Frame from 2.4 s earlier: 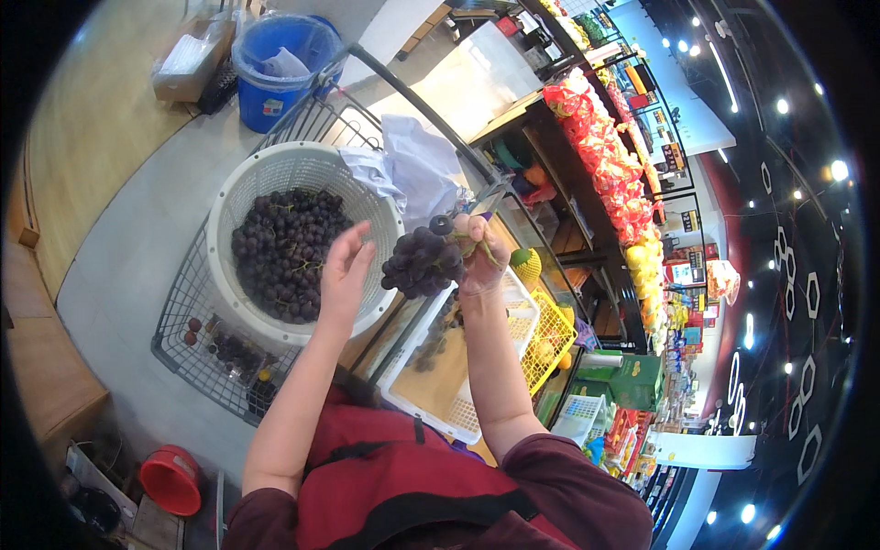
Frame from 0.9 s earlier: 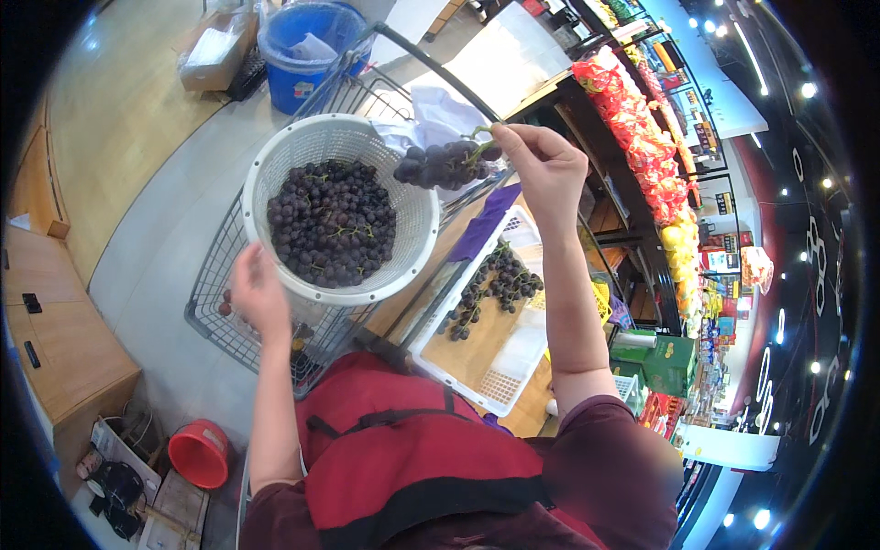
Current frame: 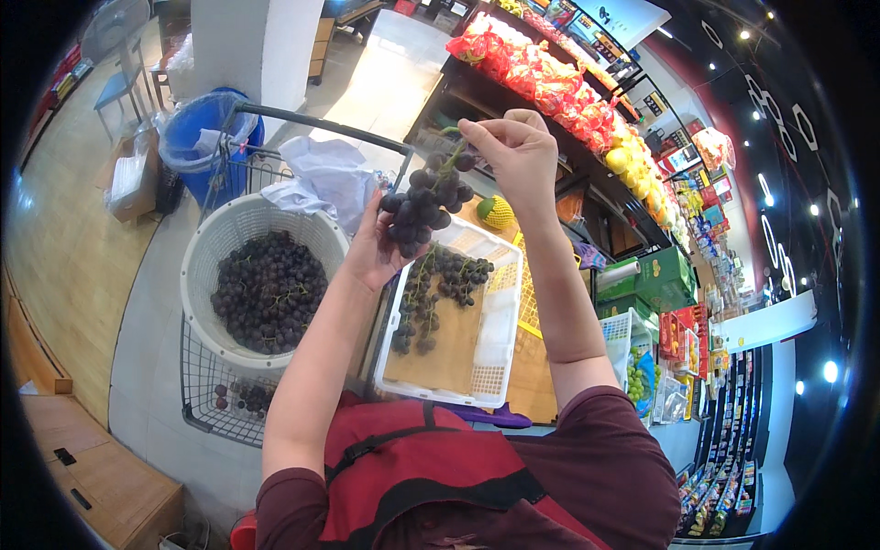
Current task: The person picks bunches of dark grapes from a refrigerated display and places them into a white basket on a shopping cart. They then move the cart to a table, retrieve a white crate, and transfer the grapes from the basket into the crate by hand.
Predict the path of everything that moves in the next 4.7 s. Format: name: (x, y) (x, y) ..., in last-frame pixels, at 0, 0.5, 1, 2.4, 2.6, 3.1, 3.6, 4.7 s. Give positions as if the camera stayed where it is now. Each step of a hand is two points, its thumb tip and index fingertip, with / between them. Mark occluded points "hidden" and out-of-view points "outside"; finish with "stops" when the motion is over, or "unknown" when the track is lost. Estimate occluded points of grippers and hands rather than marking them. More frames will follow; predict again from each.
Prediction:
dark grape bunch: (424, 203) (451, 242) (473, 327) (448, 323) stops
left hand: (374, 189)/(417, 205) (401, 227)/(432, 236) (367, 325)/(366, 307) (228, 297)/(222, 290) (247, 302)/(224, 284) (245, 311)/(223, 294) (241, 321)/(227, 307) (284, 315)/(268, 299)
right hand: (471, 125)/(483, 126) (501, 192)/(500, 194) (495, 320)/(495, 321) (362, 282)/(361, 275) (318, 295)/(315, 288) (314, 305)/(310, 297) (249, 294)/(249, 295) (255, 285)/(241, 300)

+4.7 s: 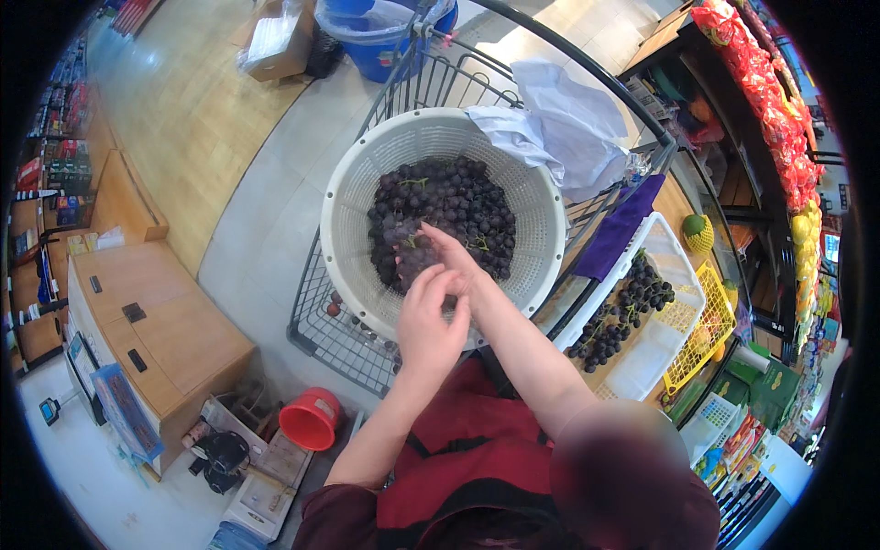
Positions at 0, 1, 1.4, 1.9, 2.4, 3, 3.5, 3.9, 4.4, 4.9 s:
dark grape bunch: (417, 258) (572, 372) (557, 381) (538, 354) (559, 369) stops
dark grape bunch: (401, 190) (401, 190) (401, 190) (401, 190) (397, 199) (416, 191) (418, 205) (463, 269) (482, 301) (496, 317)
left hand: (461, 301)/(447, 274) (559, 363)/(568, 341) (540, 383)/(537, 358) (521, 378)/(525, 362) (427, 176)/(421, 171) (411, 182)/(406, 183) (394, 198)/(391, 193) (438, 237)/(444, 241) (456, 266)/(457, 244) (467, 301)/(471, 298)
right hand: (426, 224)/(401, 236) (593, 347)/(566, 344) (567, 367)/(553, 361) (537, 373)/(541, 342) (575, 344)/(580, 331) (563, 333)/(566, 321) (549, 285)/(552, 268) (517, 195)/(449, 214) (530, 237)/(467, 252) (536, 241)/(474, 252)

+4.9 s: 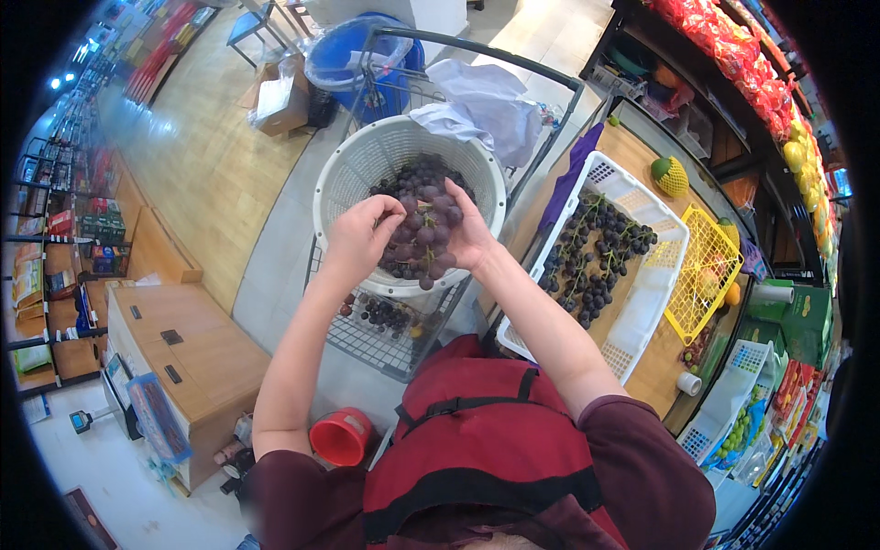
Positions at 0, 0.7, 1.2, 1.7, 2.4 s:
dark grape bunch: (424, 232) (570, 285) (583, 349) (570, 340) (564, 322)
left hand: (394, 219)/(396, 216) (345, 338)/(342, 324) (386, 321)/(384, 302) (355, 267)/(352, 263) (397, 266)/(395, 267)
right hand: (452, 177)/(409, 198) (598, 239)/(560, 254) (587, 324)/(574, 337) (581, 337)/(583, 322) (558, 279)/(562, 263)

